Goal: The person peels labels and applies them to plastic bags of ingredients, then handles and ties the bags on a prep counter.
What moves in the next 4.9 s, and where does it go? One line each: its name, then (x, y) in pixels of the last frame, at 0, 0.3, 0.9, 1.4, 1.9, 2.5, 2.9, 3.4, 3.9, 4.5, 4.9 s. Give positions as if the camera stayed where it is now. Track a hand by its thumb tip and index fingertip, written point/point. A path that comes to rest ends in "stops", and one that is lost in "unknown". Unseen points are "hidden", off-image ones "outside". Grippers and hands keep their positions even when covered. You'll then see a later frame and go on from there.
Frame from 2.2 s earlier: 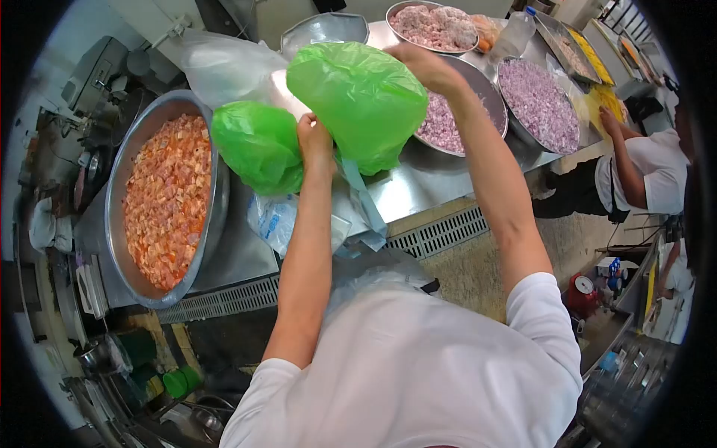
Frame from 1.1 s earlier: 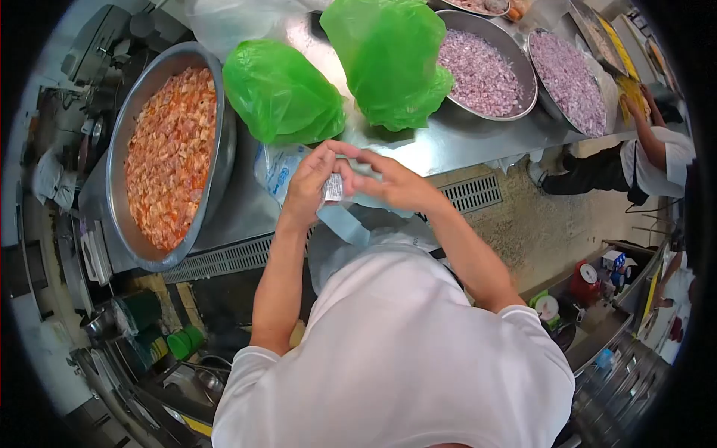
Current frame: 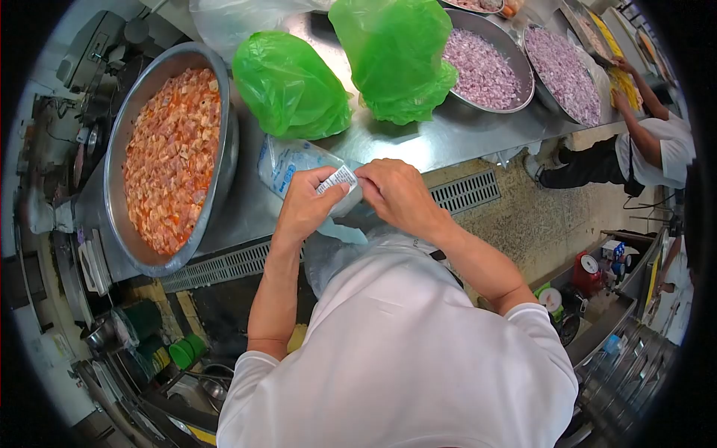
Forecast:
green plastic bag: (289, 86) (289, 86) (289, 86) (289, 86) (289, 86) (289, 86) (289, 86) (286, 82) (284, 72) (326, 48) (387, 91)
light blue label backing strip: (342, 207) (341, 176) (305, 170) (295, 175) (300, 169) (295, 173) (301, 148) (286, 128) (270, 128) (340, 180) (329, 170)
white printed label: (337, 180) (359, 132) (298, 26) (285, 51) (287, 59) (292, 60) (292, 60) (276, 60) (283, 28) (394, 52) (469, 85)
left hand: (347, 187)/(351, 186) (317, 183)/(319, 177) (269, 147)/(272, 143) (270, 165)/(267, 135) (269, 165)/(265, 124) (252, 155)/(253, 132) (252, 60)/(233, 53) (242, 41)/(245, 36) (195, 30)/(207, 23) (287, 118)/(313, 127) (282, 63)/(302, 47)
right hand: (366, 183)/(363, 177) (376, 127)/(374, 123) (313, 25)/(315, 19) (301, 69)/(292, 57) (301, 82)/(289, 62) (310, 115)/(296, 81) (310, 116)/(301, 83) (339, 114)/(342, 78) (290, 17)/(303, 17) outside (504, 97)/(475, 85)

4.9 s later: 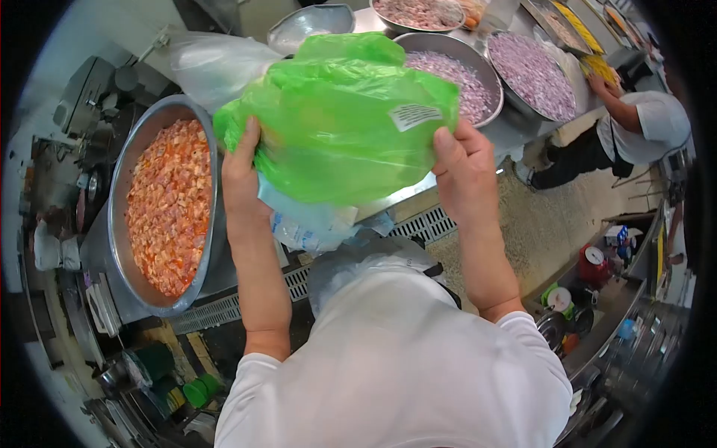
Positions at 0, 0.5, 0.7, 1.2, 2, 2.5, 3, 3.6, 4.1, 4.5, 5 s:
green plastic bag: (350, 132) (384, 150) (384, 151) (390, 160) (347, 53) (365, 94) (352, 86) (375, 88) (368, 100) stops
light blue label backing strip: (303, 213) (309, 201) (310, 200) (317, 211) (351, 169) (343, 177) (339, 171) (375, 197) (362, 224) (341, 227) (360, 196)
white printed label: (414, 116) (442, 128) (442, 129) (449, 158) (369, 99) (343, 82) hidden hidden (348, 47) stops
left hand: (250, 124)/(267, 105) (301, 118)/(326, 109) (303, 120)/(328, 113) (331, 139)/(334, 115) (282, 51)/(297, 50) (336, 92)/(342, 98) (334, 72)/(340, 81) (334, 134)/(324, 128) (327, 166)/(354, 161) (335, 180)/(340, 169) (344, 212)/(346, 210)
right hand: (440, 124)/(416, 117) (465, 139)/(437, 137) (465, 138)/(436, 137) (473, 150)/(438, 153) (409, 30)/(402, 41) (393, 104)/(394, 113) (373, 66)/(378, 69) (409, 96)/(406, 92) (380, 177)/(372, 185) (347, 226)/(347, 222) (389, 188)/(391, 178)

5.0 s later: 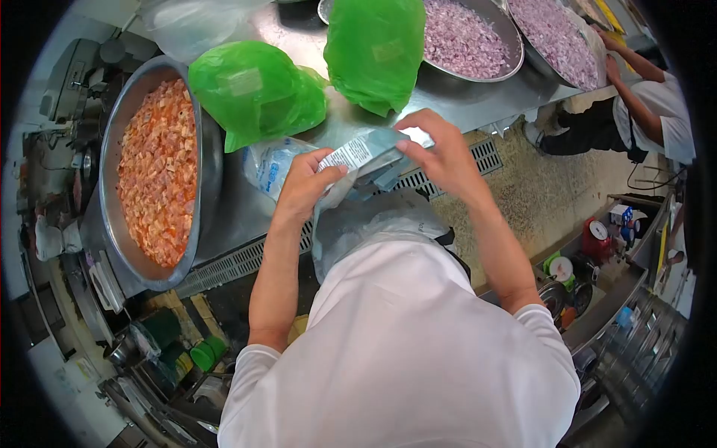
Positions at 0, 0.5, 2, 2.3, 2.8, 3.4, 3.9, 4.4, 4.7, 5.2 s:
green plastic bag: (253, 92) (253, 92) (253, 92) (253, 92) (253, 92) (185, 56) (149, 67) (346, 213) (427, 124) (388, 13)
light blue label backing strip: (364, 151) (353, 165) (254, 158) (243, 143) (253, 152) (204, 131) (202, 158) (287, 290) (327, 198) (388, 112)
white printed label: (354, 152) (344, 165) (229, 73) (237, 82) (233, 83) hidden hidden (369, 275) hidden hidden
left hand: (345, 170)/(347, 166) (352, 171)/(356, 169) (230, 153)/(216, 123) (218, 123)/(210, 77) (203, 133)/(189, 109) (100, 115)/(107, 106) (96, 163)/(107, 131) (311, 112)/(362, 104) (274, 108)/(354, 100) (324, 26)/(339, 30)
right hand: (399, 143)/(400, 132) (367, 170)/(367, 163) (250, 88)/(231, 77) (260, 98)/(241, 83) (263, 105)/(249, 74) outside unknown

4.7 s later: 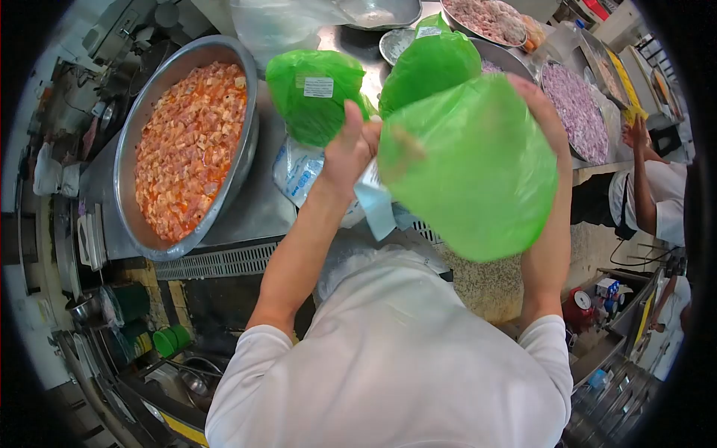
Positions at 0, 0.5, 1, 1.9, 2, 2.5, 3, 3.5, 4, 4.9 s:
green plastic bag: (470, 166) (449, 67) (439, 85) (435, 91) stops
nested bunch of green plastic bags: (316, 95) (316, 95) (316, 95) (316, 95) (316, 95) (333, 96) (285, 73) (224, 26) (153, 40) (368, 120)
light blue label backing strip: (375, 207) (429, 151) (418, 162) (382, 198) (357, 191) (336, 153) (301, 153) (260, 142) (181, 163) (286, 169)
left hand: (356, 118)/(415, 133) (396, 63)/(408, 70) (394, 84)/(401, 91) (351, 167)/(345, 158) (305, 155)/(291, 142) (316, 63)/(311, 51) (226, 21)/(235, 21) (128, 18)/(144, 12) (75, 86)/(89, 63) (307, 27)/(302, 26)
right hand: (510, 82)/(489, 80) (458, 55)/(446, 54) (458, 84)/(451, 86) (498, 112)/(489, 119) (486, 136)/(479, 144) (379, 183)/(380, 195) (375, 161)/(373, 156) (376, 128)/(373, 116) (363, 140)/(353, 129) (487, 143)/(439, 131)

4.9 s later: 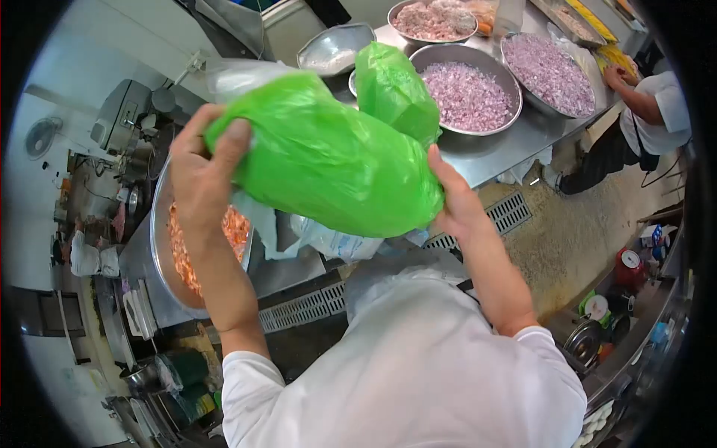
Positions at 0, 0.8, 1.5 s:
nested bunch of green plastic bags: (330, 162) (387, 171) (438, 147)
light blue label backing strip: (260, 218) (377, 278) (381, 239)
left hand: (238, 123)/(243, 118) (392, 193)/(404, 195) (367, 173)/(387, 168)
right hand: (434, 145)/(395, 150) (449, 170)/(431, 156) (472, 173)/(448, 168)

